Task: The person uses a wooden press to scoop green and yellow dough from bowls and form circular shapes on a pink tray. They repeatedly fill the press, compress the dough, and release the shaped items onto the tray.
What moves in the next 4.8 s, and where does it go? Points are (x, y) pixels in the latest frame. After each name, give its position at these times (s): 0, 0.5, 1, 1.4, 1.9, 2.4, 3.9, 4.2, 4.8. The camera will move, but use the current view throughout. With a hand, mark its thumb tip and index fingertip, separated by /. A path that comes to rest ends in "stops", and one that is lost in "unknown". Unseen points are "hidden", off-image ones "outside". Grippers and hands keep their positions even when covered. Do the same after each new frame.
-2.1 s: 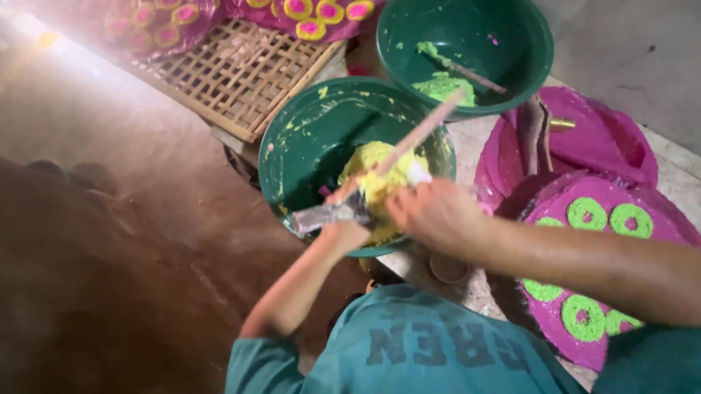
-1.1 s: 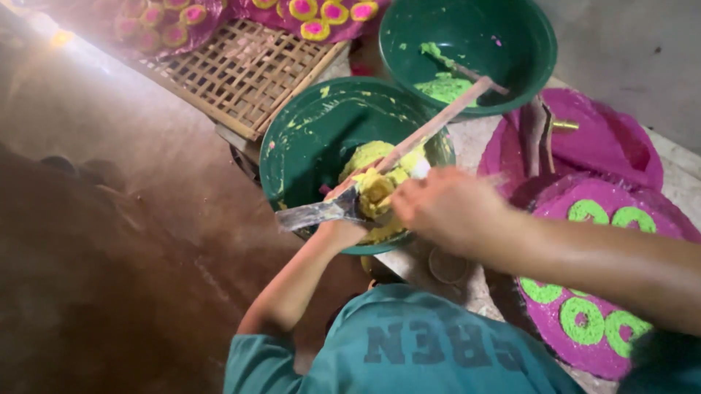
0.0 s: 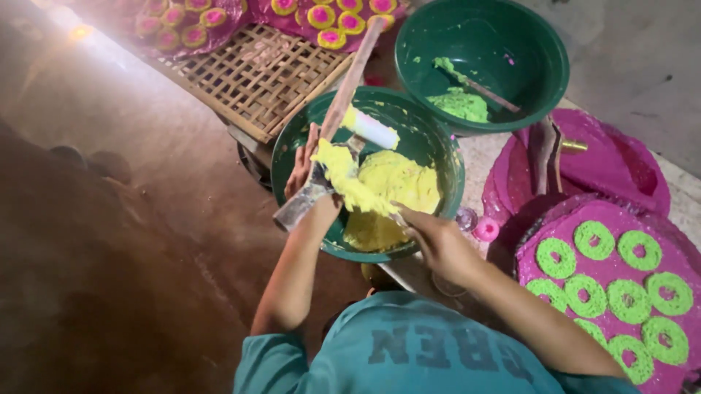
wooden dough press with brass nozzle: (323, 177) (335, 164) (294, 160) (486, 263) (589, 300) (616, 320) (595, 267) (601, 265) (626, 303)
wooden spatula with yellow dough: (396, 218) (398, 212) (413, 209) (366, 210) stops
left hand: (346, 169)/(327, 141) (354, 163)/(319, 119) (320, 178)/(311, 157) (466, 294)/(480, 268) (561, 318)/(593, 302) (556, 213)/(622, 202) (544, 171)/(563, 179) (556, 169)/(578, 177) (581, 202)/(596, 216)
right hand: (414, 233)/(403, 206) (414, 225)/(403, 201) (432, 223)/(421, 208) (607, 232)/(536, 164) (622, 335)/(667, 292) (673, 380)/(594, 381) (625, 301)/(593, 323) (627, 306)/(592, 310) (656, 348)/(620, 366)

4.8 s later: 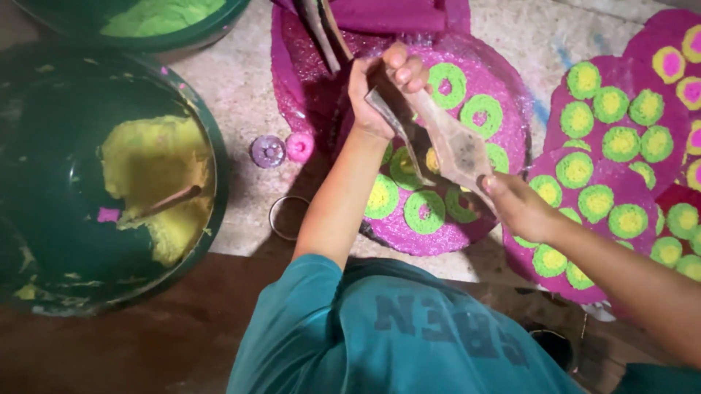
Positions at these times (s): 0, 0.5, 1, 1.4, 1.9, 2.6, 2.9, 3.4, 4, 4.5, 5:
wooden dough press with brass nozzle: (455, 151) (478, 180) (477, 190) (517, 190) (521, 178) (493, 110) (483, 94) (424, 65) (475, 54) (477, 54) (526, 80)
left hand: (371, 60)/(392, 72) (387, 95)/(409, 99) (398, 104)/(415, 114) (434, 106)/(464, 105) (450, 83)/(465, 102) (417, 20)/(428, 34) outside/(421, 16) outside outside outside outside/(469, 6)
right hand: (490, 177)/(473, 198) (516, 205)/(490, 213) (507, 216)/(495, 235) (552, 213)/(529, 223) (543, 201)/(530, 224) (517, 135)/(507, 161) (509, 121)/(499, 145) (453, 90)/(451, 107) (507, 85)/(496, 109) (498, 80)/(494, 96) (548, 108)/(540, 126)

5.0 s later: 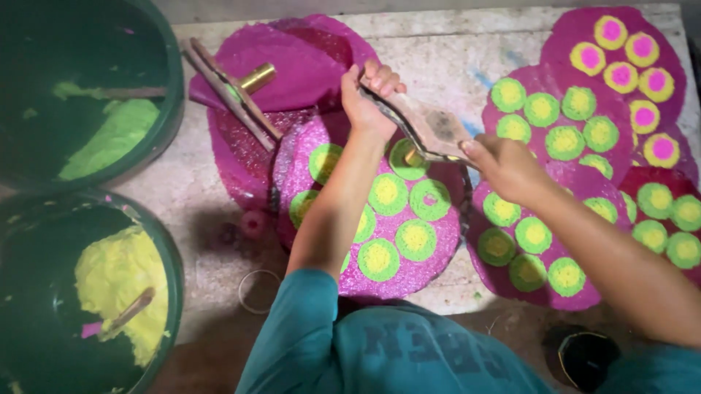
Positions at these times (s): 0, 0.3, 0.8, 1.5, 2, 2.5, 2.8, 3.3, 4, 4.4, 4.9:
wooden dough press with brass nozzle: (433, 128) (428, 127) (446, 159) (452, 154) (488, 136) (428, 52) (409, 55) (398, 44) stops
pink mesh sheet with green dough rounds: (378, 206) (378, 206) (378, 206) (378, 206) (378, 206) (378, 206) (378, 206) (378, 206) (356, 192) (370, 207) (545, 131)
left hand: (355, 63)/(368, 76) (353, 62)/(365, 76) (373, 95)/(383, 109) (382, 91)/(398, 103) (416, 177)/(403, 145) (302, 278)/(300, 263) (295, 290)/(288, 279) (279, 233)/(265, 218) (270, 214)/(259, 203) (273, 201)/(284, 190) (440, 85)/(452, 71)
right hand: (466, 143)/(472, 156) (457, 144)/(463, 154) (482, 176)/(480, 184) (485, 176)/(485, 179) (515, 167)/(505, 181) (452, 78)/(469, 70) (434, 74)/(442, 64) (436, 166)/(444, 145) (418, 137)/(419, 133) (430, 135)/(433, 129) (653, 82)/(659, 77)

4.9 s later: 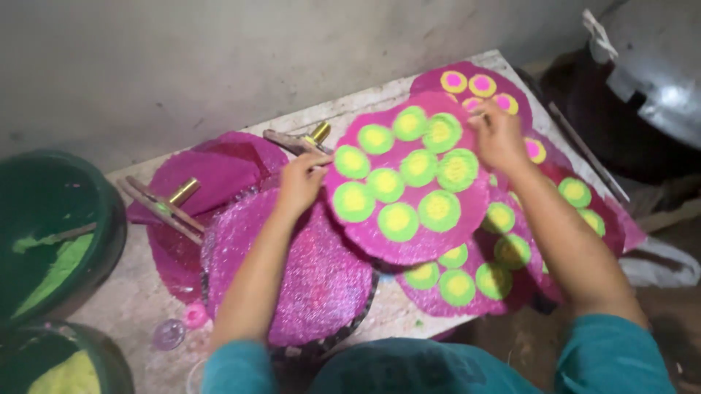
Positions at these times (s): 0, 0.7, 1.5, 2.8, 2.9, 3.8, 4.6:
wooden dough press with brass nozzle: (298, 142) (298, 142) (309, 136) outside outside outside outside
wooden spatula with yellow dough: outside outside outside outside outside outside (76, 386)
pink mesh sheet with green dough rounds: (407, 177) (418, 121) (396, 135) (396, 135) (396, 135) (396, 135) hidden
left hand: (324, 170)/(329, 157) (345, 111)/(347, 102) (220, 379)/(205, 378) outside outside outside outside
right hand: (471, 118)/(475, 113) (476, 90)/(485, 71) (324, 148)/(330, 131) outside outside (208, 373)/(174, 364) (126, 342)/(112, 348)

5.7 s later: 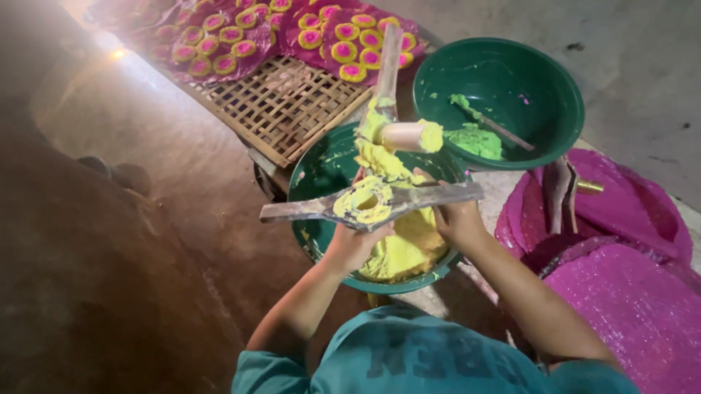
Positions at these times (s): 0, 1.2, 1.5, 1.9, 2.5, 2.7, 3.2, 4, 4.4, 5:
wooden dough press with brass nozzle: (367, 199) (326, 187) (344, 193) (350, 196) (352, 206) (295, 191) (431, 250) (609, 376) outside (617, 373)
wooden spatula with yellow dough: (418, 178) (384, 222) (404, 206) (410, 205) (384, 217) (407, 211) (432, 219) (486, 236) stops
thin white ring: (573, 337) (573, 337) (573, 337) (573, 337) (573, 337) (573, 337) hidden hidden (542, 343) (568, 333)
left hand: (392, 226)/(388, 201) (342, 179)/(327, 163) (362, 186)/(340, 160) (348, 195)/(328, 155) (370, 215)/(345, 162) (310, 192)/(299, 180) (411, 280)/(428, 265) outside/(624, 390) (539, 326)/(531, 305) (527, 252)/(599, 270)
right hand: (430, 203)/(417, 189) (410, 247)/(398, 221) (417, 221)/(409, 206) (425, 221)/(409, 209) (414, 229)/(398, 210) (449, 234)/(441, 221) (525, 204)/(492, 157) outside/(655, 371) outside outside

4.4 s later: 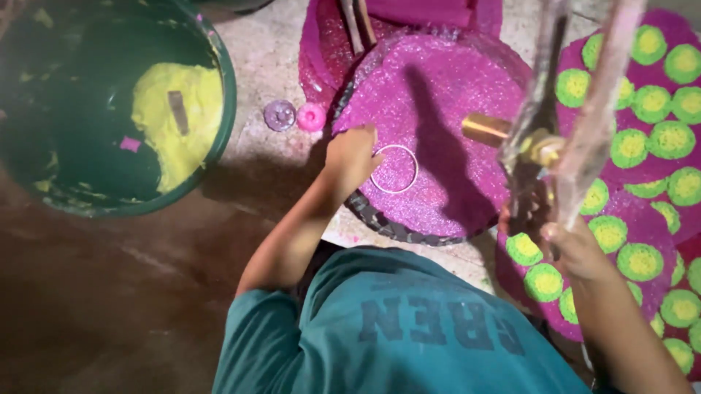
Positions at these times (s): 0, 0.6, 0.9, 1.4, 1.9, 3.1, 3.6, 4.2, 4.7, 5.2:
wooden dough press with brass nozzle: (556, 148) (433, 175) (425, 139) (418, 131) (405, 143) (540, 116) (429, 105) (424, 92) (438, 107) (557, 106)
thin white ring: (393, 169) (376, 165) (376, 165) (376, 165) hidden (399, 119) (399, 131) (399, 131) (399, 131) (403, 128)
left hand: (384, 155)/(373, 137) (302, 95)/(378, 77) (310, 72)/(335, 82) (321, 81)/(338, 90) (307, 82)/(327, 96) (403, 136)/(389, 77) (340, 36)/(356, 56) (345, 34)/(352, 54) (366, 47)/(370, 66) (414, 153)/(388, 95)
right hand: (541, 230)/(513, 191) (479, 188)/(456, 227) (468, 147)/(471, 193) (449, 150)/(463, 168) (441, 162)/(446, 182) (585, 149)/(522, 165) (465, 113)/(476, 156) (458, 106)/(474, 125) (472, 114)/(485, 136) (593, 146)/(543, 170)

